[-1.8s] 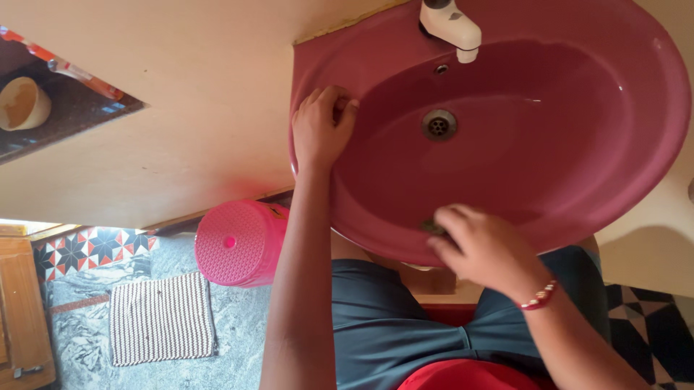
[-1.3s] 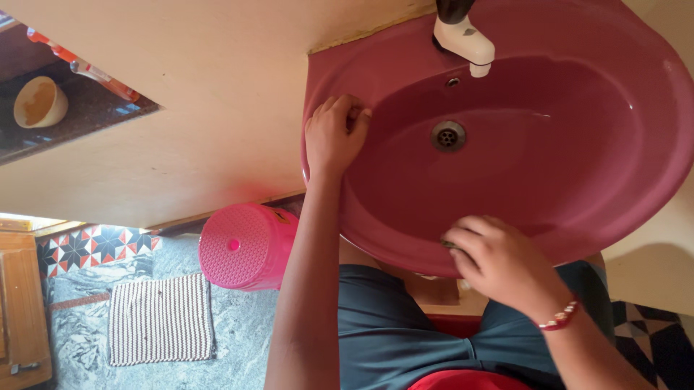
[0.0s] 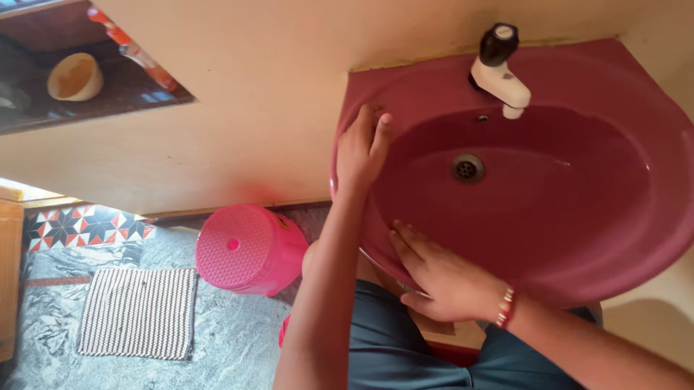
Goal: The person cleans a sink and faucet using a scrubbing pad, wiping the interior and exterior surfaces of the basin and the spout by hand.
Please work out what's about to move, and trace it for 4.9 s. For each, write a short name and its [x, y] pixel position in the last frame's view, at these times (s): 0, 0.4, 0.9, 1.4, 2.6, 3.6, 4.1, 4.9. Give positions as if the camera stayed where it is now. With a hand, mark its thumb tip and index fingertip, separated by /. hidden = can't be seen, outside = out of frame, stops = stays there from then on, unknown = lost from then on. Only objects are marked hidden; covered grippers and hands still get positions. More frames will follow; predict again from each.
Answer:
green scrubbing pad: [399, 227] hidden hidden hidden hidden [476, 107] [473, 104] [578, 91]
left hand: [387, 115]/[381, 107] [354, 106]/[365, 102] [380, 117]/[375, 116] [387, 120]/[381, 122] [394, 128]/[386, 129] stops
right hand: [404, 290]/[397, 231] [377, 232]/[372, 178] [424, 136]/[431, 91] [491, 132]/[472, 105] [490, 140]/[482, 101] [477, 139]/[479, 96] [475, 147]/[474, 101] [561, 135]/[578, 96]

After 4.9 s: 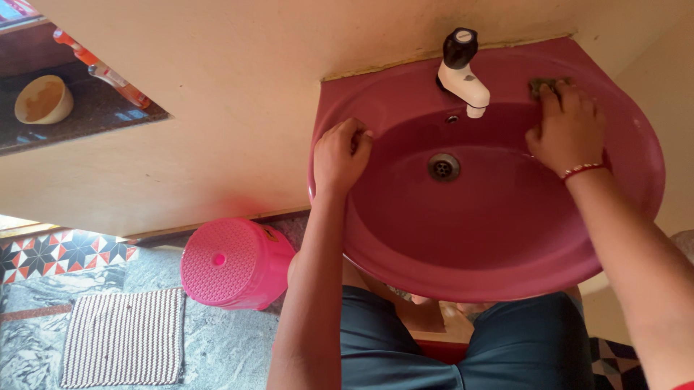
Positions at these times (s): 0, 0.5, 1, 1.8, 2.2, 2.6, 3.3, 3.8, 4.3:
green scrubbing pad: [545, 87] [601, 132] [581, 235] [478, 276] [602, 232] [613, 224] [663, 180] [645, 112] [568, 64]
right hand: [533, 130]/[546, 92] [603, 141]/[611, 135] [579, 247]/[575, 232] [478, 300]/[475, 280] [591, 245]/[594, 227] [607, 236]/[606, 227] [656, 186]/[669, 178] [643, 116]/[648, 112] [572, 65]/[573, 59]

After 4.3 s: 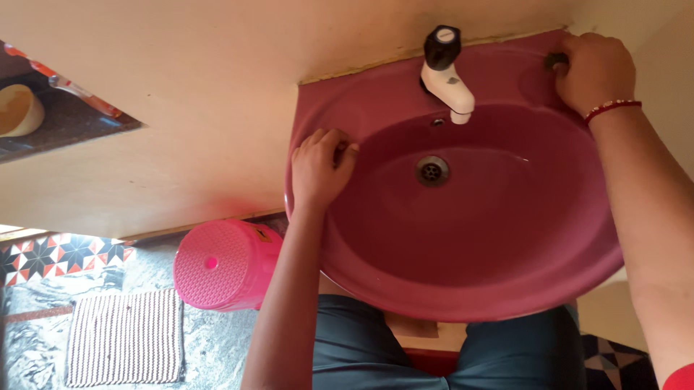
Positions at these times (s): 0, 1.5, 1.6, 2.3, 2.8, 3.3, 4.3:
green scrubbing pad: [556, 62] [535, 55] [564, 62] [639, 172] [617, 260] [607, 270] [428, 310]
right hand: [561, 64]/[562, 57] [537, 59]/[533, 53] [565, 67]/[570, 57] [639, 178]/[645, 169] [602, 248]/[614, 258] [589, 257]/[613, 256] [436, 328]/[439, 302]

